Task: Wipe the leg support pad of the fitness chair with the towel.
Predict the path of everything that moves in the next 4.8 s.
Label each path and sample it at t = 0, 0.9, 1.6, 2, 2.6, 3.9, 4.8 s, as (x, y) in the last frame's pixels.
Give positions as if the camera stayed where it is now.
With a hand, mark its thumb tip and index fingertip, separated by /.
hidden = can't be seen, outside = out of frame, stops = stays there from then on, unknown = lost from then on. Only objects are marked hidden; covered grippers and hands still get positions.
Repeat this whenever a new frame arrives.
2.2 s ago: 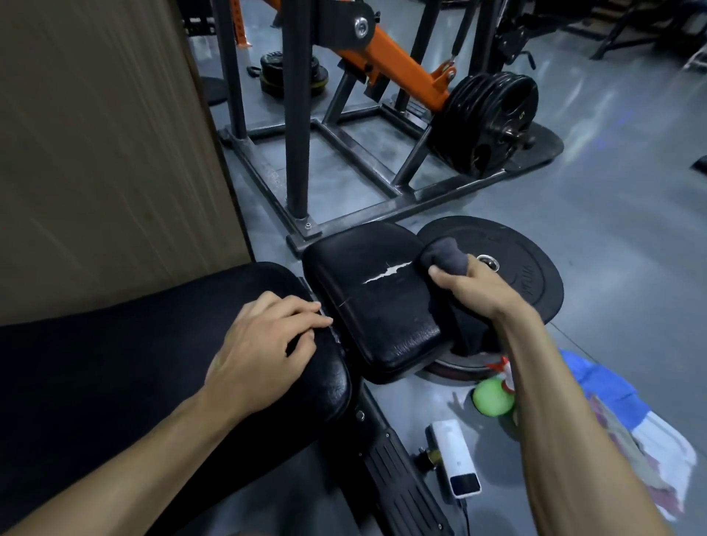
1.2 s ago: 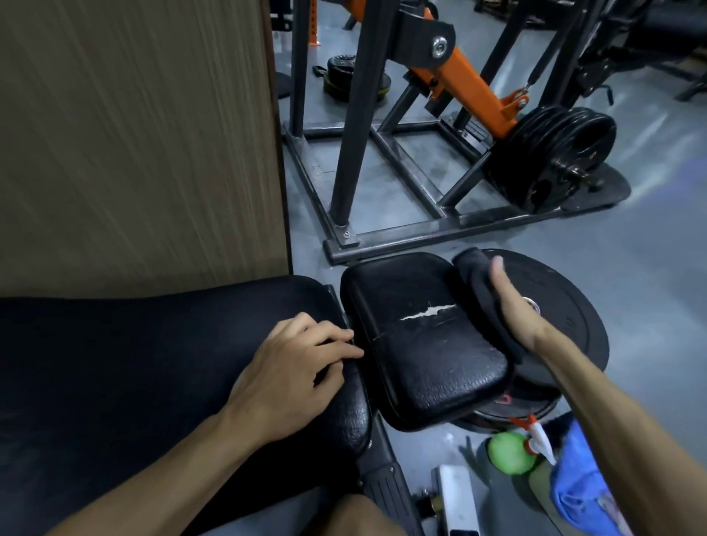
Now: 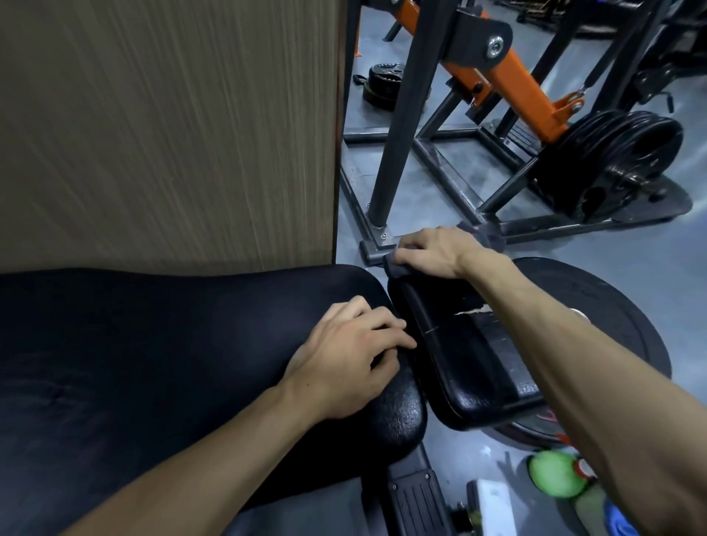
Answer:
gray and yellow towel: (470, 239) (359, 221) (334, 272) (330, 285) (186, 275) (325, 278) (161, 275)
left hand: (395, 348)/(415, 341) (389, 351)/(408, 344) (191, 345)/(223, 325) (146, 350)/(180, 318) (141, 346)/(176, 315) outside outside
right hand: (394, 257)/(404, 263) (358, 208)/(371, 228) (283, 286)/(306, 253) (297, 305)/(320, 256) (150, 276)/(188, 279) (267, 296)/(294, 254) (127, 275)/(194, 281)

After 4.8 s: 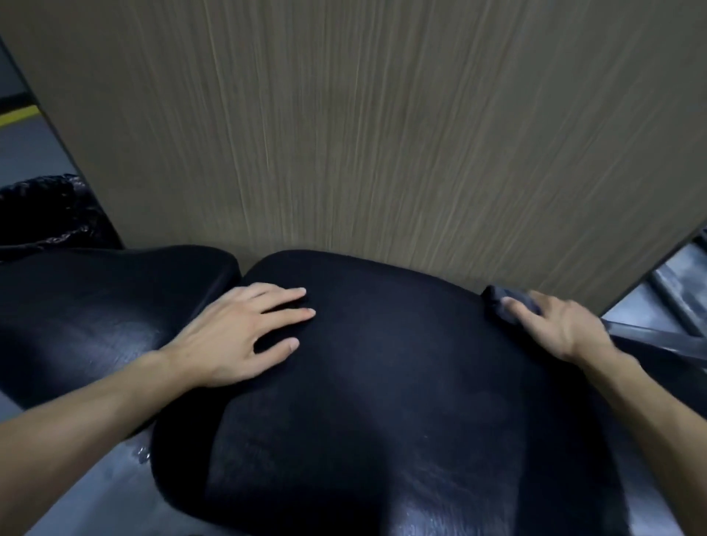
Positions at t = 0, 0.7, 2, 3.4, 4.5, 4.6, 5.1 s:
gray and yellow towel: (514, 306) (454, 295) (342, 254) (180, 316) (232, 243) (191, 237) (174, 239)
left hand: (297, 339)/(314, 311) (277, 324)/(298, 305) (274, 323)/(292, 311) (50, 287)/(70, 304) (12, 263)/(36, 243) (12, 262)/(32, 238) outside/(10, 229)
right hand: (502, 299)/(525, 318) (434, 301)/(459, 281) (332, 243)/(349, 257) (166, 351)/(177, 372) (192, 229)/(222, 247) (164, 224)/(183, 247) (158, 234)/(174, 241)

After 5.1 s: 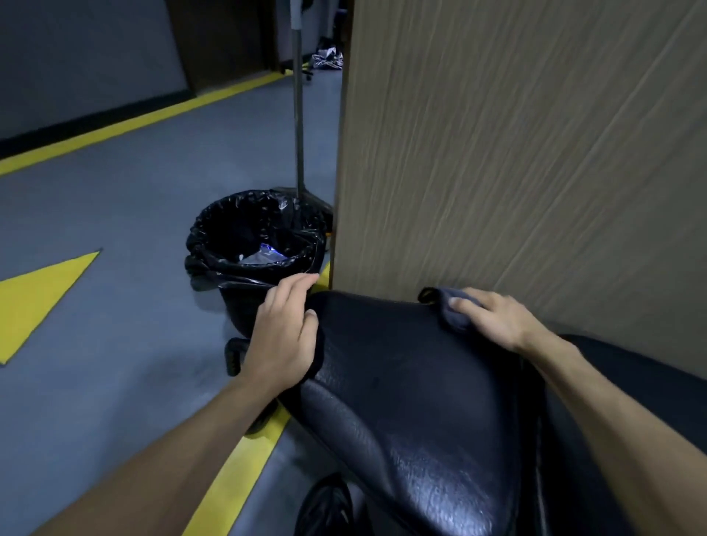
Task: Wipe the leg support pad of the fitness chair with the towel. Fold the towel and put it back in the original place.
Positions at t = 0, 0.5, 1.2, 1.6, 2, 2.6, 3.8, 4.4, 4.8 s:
gray and yellow towel: (455, 306) (325, 370) (302, 300) (313, 407) outside hidden hidden hidden hidden
left hand: (309, 313)/(318, 277) (259, 299)/(277, 277) (208, 291)/(230, 275) (218, 302)/(244, 290) (696, 453)/outside unknown
right hand: (448, 301)/(444, 305) (330, 431)/(302, 396) (260, 325)/(277, 324) (321, 400)/(352, 406) outside unknown

